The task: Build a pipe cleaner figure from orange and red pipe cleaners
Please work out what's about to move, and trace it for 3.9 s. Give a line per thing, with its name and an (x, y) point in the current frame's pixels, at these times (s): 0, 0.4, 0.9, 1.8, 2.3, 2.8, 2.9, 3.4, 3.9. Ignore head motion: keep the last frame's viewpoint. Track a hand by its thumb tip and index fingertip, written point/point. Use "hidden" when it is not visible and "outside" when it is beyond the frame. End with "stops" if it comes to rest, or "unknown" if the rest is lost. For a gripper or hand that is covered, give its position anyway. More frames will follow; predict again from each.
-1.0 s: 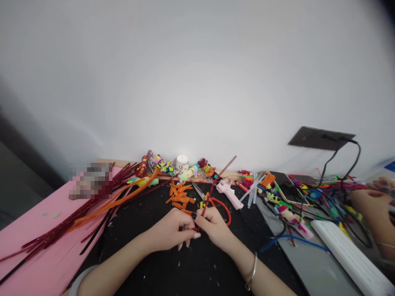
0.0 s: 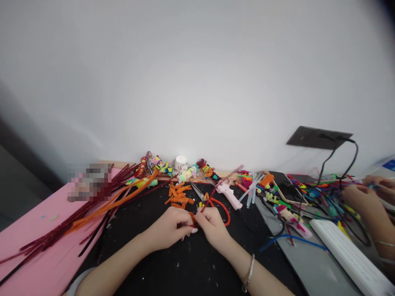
dark red pipe cleaner: (212, 194) (221, 206) (222, 213) (220, 192) (220, 194) (214, 195) (210, 192) (203, 173) (203, 173)
pink hot glue gun: (227, 192) (227, 192) (227, 192) (227, 192) (227, 192) (227, 192) (227, 192) (225, 189) (231, 178)
left hand: (196, 227)/(187, 238) (195, 215)/(196, 210) (192, 209)/(191, 203) (195, 215)/(192, 206) (194, 214)/(192, 205) (187, 201)/(183, 195) (184, 197)/(179, 191) (179, 190)/(170, 186) (178, 190)/(169, 186)
right hand: (192, 211)/(203, 228) (199, 205)/(202, 220) (198, 207)/(197, 214) (204, 197)/(204, 208) (203, 196)/(203, 207) (202, 200)/(200, 204) (207, 201)/(203, 199) (229, 198)/(232, 190) (232, 188)/(234, 180)

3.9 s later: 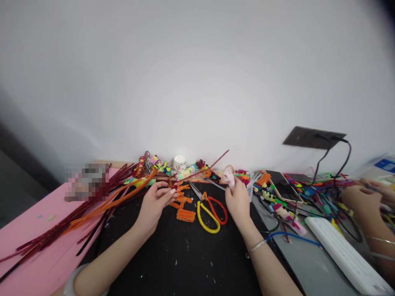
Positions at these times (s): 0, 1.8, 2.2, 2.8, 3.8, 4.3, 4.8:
dark red pipe cleaner: (201, 172) (200, 180) stops
pink hot glue gun: (229, 178) hidden (204, 197) (206, 196) stops

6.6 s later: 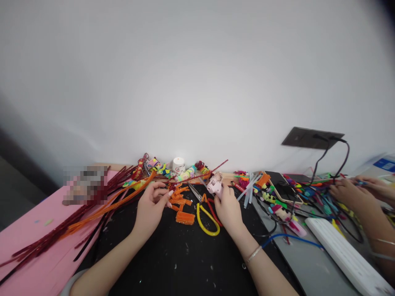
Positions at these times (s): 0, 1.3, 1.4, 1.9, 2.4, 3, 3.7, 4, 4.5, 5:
dark red pipe cleaner: (199, 176) (204, 183) (204, 185) (198, 195) (196, 197) (191, 202) (187, 206) stops
pink hot glue gun: (215, 185) (224, 191) stops
left hand: (173, 190)/(165, 187) (177, 194)/(170, 190) (179, 196)/(173, 192) (182, 197)/(175, 191) (180, 194)/(173, 189) (180, 194)/(172, 189) (180, 195)/(174, 190) stops
right hand: (220, 195)/(222, 185) (221, 189)/(223, 181) (212, 193)/(213, 182) (206, 198)/(199, 195) (202, 201)/(194, 199) (197, 207)/(189, 205) (192, 211)/(185, 211) (190, 213)/(184, 212) stops

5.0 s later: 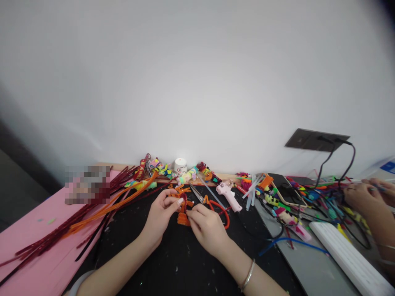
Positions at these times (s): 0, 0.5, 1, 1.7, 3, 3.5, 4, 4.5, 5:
dark red pipe cleaner: (186, 209) (186, 208) (187, 208) (184, 239) (184, 239) (184, 241) stops
left hand: (184, 198)/(177, 193) (187, 200)/(178, 193) (189, 202)/(181, 194) (191, 208)/(186, 197) (190, 208)/(186, 196) (192, 209)/(187, 196) stops
right hand: (191, 216)/(184, 216) (188, 218)/(183, 221) (186, 219)/(181, 223) (195, 211)/(188, 205) (195, 212)/(190, 206) (195, 209)/(192, 205) (192, 213)/(190, 208) stops

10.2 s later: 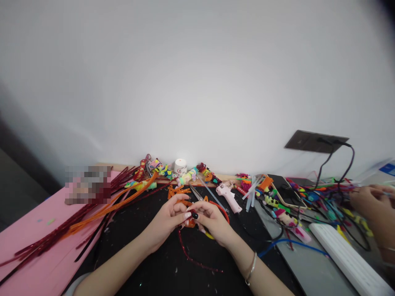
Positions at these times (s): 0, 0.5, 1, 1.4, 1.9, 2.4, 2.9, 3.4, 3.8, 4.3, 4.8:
dark red pipe cleaner: (183, 244) (183, 244) (186, 244) (205, 229) (213, 204) (210, 201) (210, 199) (209, 198) (206, 194) (193, 184) (189, 181)
left hand: (192, 212)/(190, 199) (192, 213)/(190, 200) (185, 201)/(184, 195) (184, 200)/(181, 192) (189, 208)/(188, 201) (189, 207)/(187, 203) (191, 211)/(189, 207) (194, 216)/(192, 214) (193, 219)/(197, 223) (187, 204)/(184, 200) (183, 201)/(180, 196)
right hand: (192, 215)/(188, 212) (192, 214)/(188, 213) (200, 206)/(197, 203) (188, 226)/(191, 223) (201, 202)/(205, 210) (195, 206)/(199, 212) (198, 203)/(199, 214) (200, 203)/(204, 217) (199, 204)/(204, 218) (227, 197)/(231, 187) (230, 197)/(233, 191)

